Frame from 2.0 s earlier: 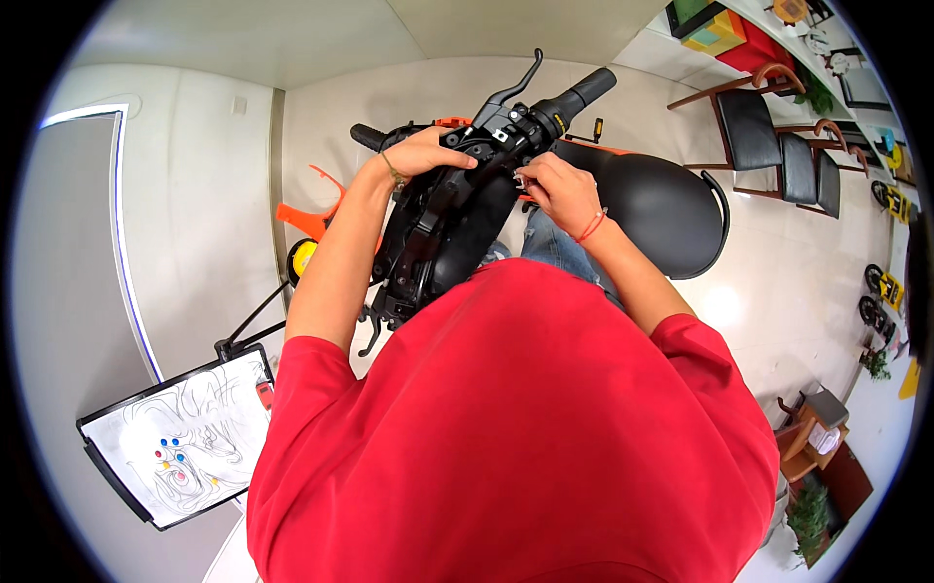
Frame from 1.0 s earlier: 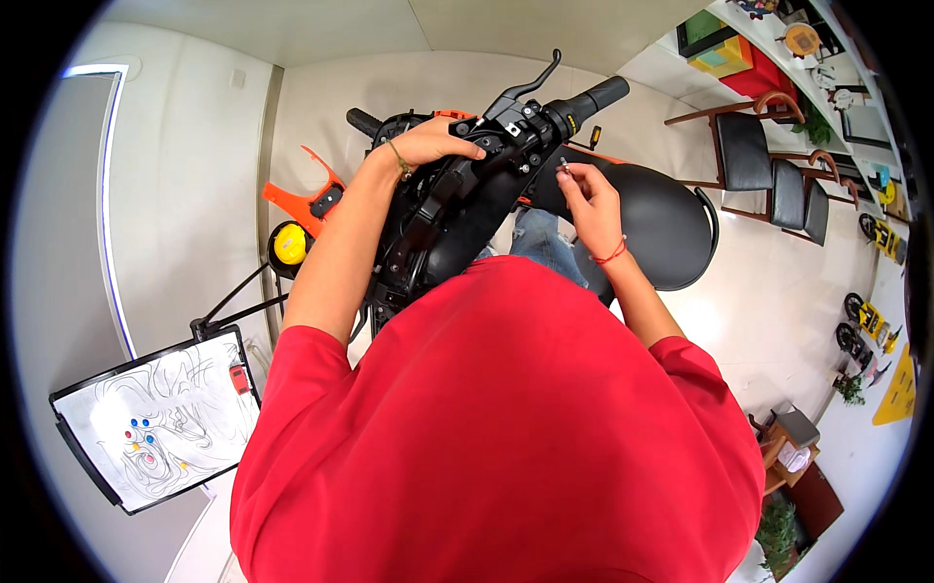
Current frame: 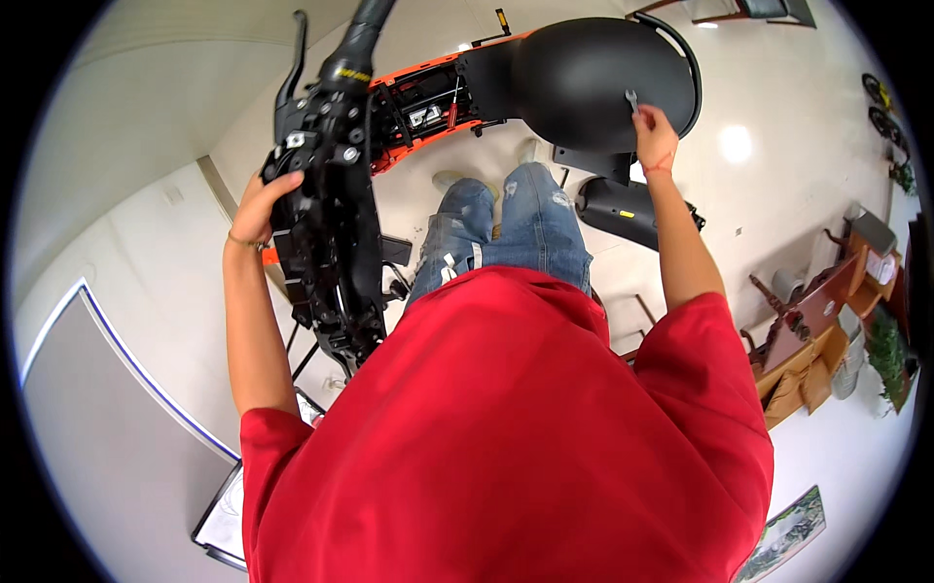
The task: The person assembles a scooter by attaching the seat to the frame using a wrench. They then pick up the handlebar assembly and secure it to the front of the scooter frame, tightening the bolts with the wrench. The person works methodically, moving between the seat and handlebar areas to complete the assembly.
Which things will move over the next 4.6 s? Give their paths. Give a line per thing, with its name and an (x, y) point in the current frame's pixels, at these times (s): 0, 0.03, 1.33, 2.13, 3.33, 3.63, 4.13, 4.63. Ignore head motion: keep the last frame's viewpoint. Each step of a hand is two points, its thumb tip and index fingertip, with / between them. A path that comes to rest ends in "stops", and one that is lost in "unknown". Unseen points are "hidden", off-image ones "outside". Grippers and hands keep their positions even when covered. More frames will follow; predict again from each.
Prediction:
silver combination wrench: (633, 105) (633, 101) (665, 87) stops
black-handled socket screwdriver: hidden hidden (571, 179) (557, 189) (605, 241) (632, 213) (414, 174) (385, 138)
left hand: (300, 173)/(306, 159) (298, 174)/(305, 158) (170, 200)/(188, 189) (259, 109)/(257, 113) (287, 174)/(296, 176) (313, 160)/(324, 161) (332, 147)/(335, 132) (318, 153)/(332, 145)
right hand: (635, 119)/(640, 114) (635, 112)/(641, 106) (544, 217)/(543, 218) (551, 173)/(548, 175) (618, 247)/(613, 247) (639, 210)/(634, 200) (444, 184)/(427, 176) (413, 142)/(395, 134)

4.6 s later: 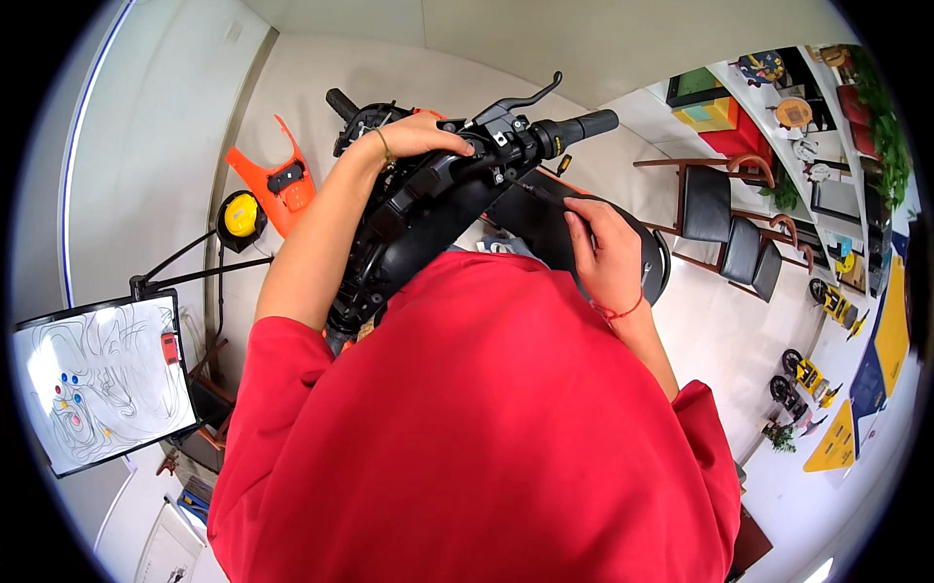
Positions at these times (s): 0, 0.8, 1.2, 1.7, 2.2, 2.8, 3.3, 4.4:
black-handled socket screwdriver: (552, 198) (541, 186) (540, 188) (532, 200) (544, 211) (545, 214) (540, 209) (535, 210)
right hand: (573, 219)/(573, 207) (574, 213)/(558, 197) (565, 203)/(558, 193) (550, 223)/(548, 212) (550, 259)/(553, 220) (557, 241)/(563, 213) (570, 235)/(559, 216) (569, 222)/(548, 219)

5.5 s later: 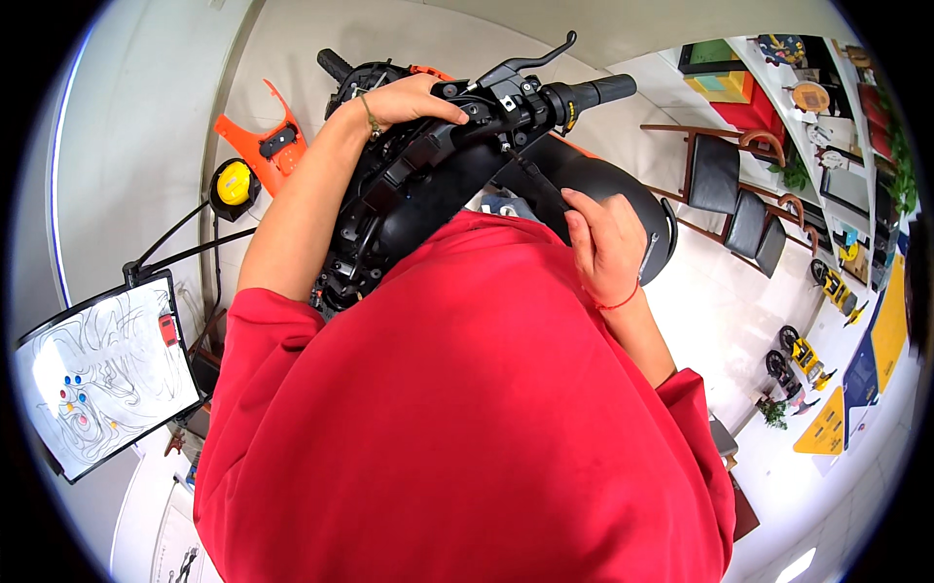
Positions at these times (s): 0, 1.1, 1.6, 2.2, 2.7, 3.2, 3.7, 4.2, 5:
black-handled socket screwdriver: (543, 182) (524, 189) (524, 191) (520, 176) (525, 187) (520, 178) (516, 182) (511, 182) (511, 192)
right hand: (560, 217)/(570, 195) (552, 237)/(556, 203) (569, 221)/(558, 202) (585, 203)/(562, 190) (588, 204)/(557, 193) (572, 209)/(569, 186) (565, 218)/(559, 195) (555, 232)/(558, 204) (562, 215)/(542, 194)

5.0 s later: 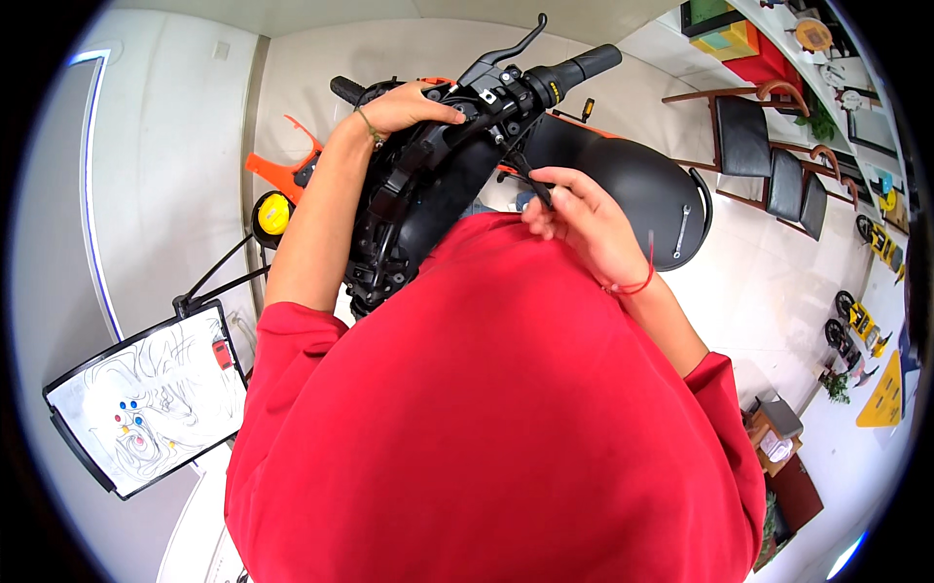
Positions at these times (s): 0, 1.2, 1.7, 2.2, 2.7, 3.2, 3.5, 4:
black-handled socket screwdriver: (536, 185) (543, 175) (529, 180) (508, 187) (495, 192) (495, 192) (495, 192) hidden
left hand: (462, 122)/(465, 99) (458, 121)/(463, 98) (458, 123)/(463, 101) (457, 119)/(458, 109) (439, 114)/(433, 99) (210, 287)/(213, 292) (253, 411)/(261, 420) (303, 380)/(309, 391)
right hand: (555, 195)/(535, 178) (579, 171)/(556, 176) (561, 225)/(561, 182) (570, 212)/(577, 202) (554, 276)/(555, 275) (505, 251)/(504, 251) (488, 224)/(490, 224) (484, 204)/(489, 202)

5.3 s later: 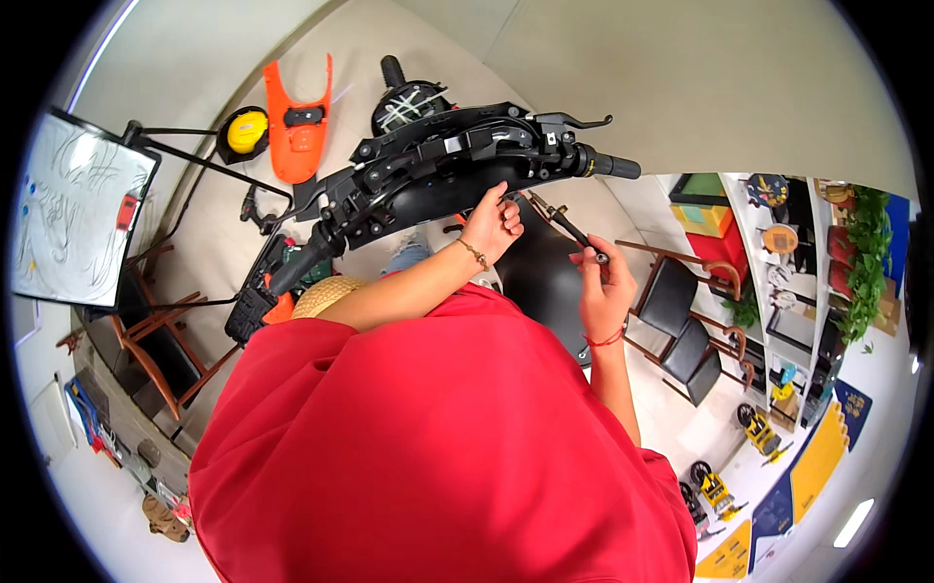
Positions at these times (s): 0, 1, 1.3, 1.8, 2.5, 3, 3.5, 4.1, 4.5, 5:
black-handled socket screwdriver: (566, 226) (561, 211) (560, 211) (552, 210) (567, 213) (551, 219) (566, 215) (571, 213) (568, 213) (562, 214)
right hand: (589, 254)/(591, 242) (577, 236)/(583, 221) (576, 238)/(581, 221) (570, 235)/(573, 219) (588, 224)/(561, 220) (573, 230)/(556, 217) (586, 217)/(561, 209) (583, 210)/(565, 202) (583, 212)/(561, 203) (577, 232)/(560, 209)

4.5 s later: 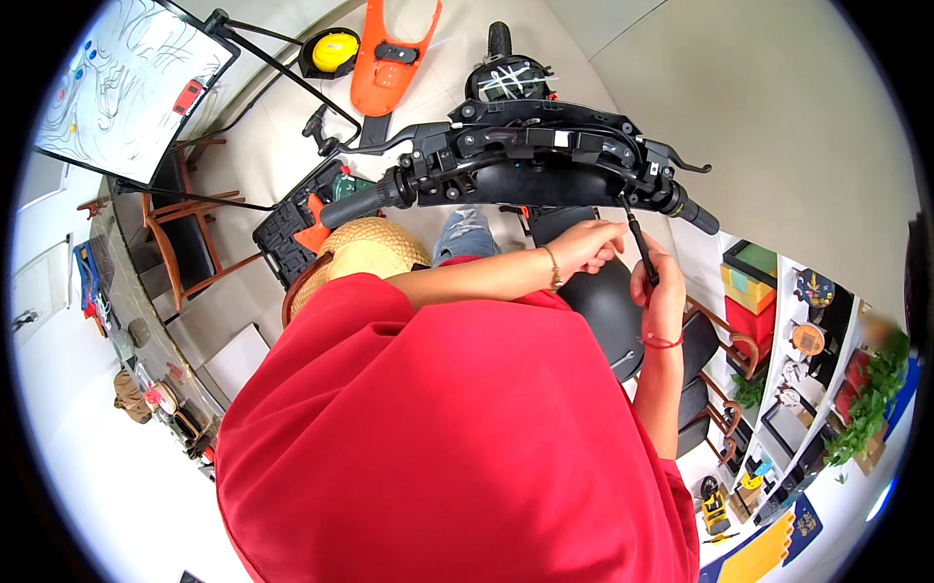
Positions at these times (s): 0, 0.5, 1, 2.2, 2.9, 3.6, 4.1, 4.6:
black-handled socket screwdriver: (641, 245) (635, 244) hidden hidden (605, 280) (631, 302) (646, 293) (642, 286)
small metal bolt: hidden hidden hidden hidden hidden (583, 240) (598, 236) (606, 223)
left hand: (624, 227)/(617, 248) (433, 206)/(451, 213) (452, 193)/(450, 202) (441, 201)/(436, 215) (552, 223)/(564, 230) (597, 220)/(601, 236) (604, 224)/(599, 237) (615, 208)/(610, 226)
right hand: (659, 252)/(639, 234) (648, 270)/(638, 240) (608, 276)/(594, 264) (584, 193)/(581, 202) (603, 314)/(610, 286) (636, 327)/(638, 307) (662, 320)/(659, 300) (644, 317)/(649, 295)

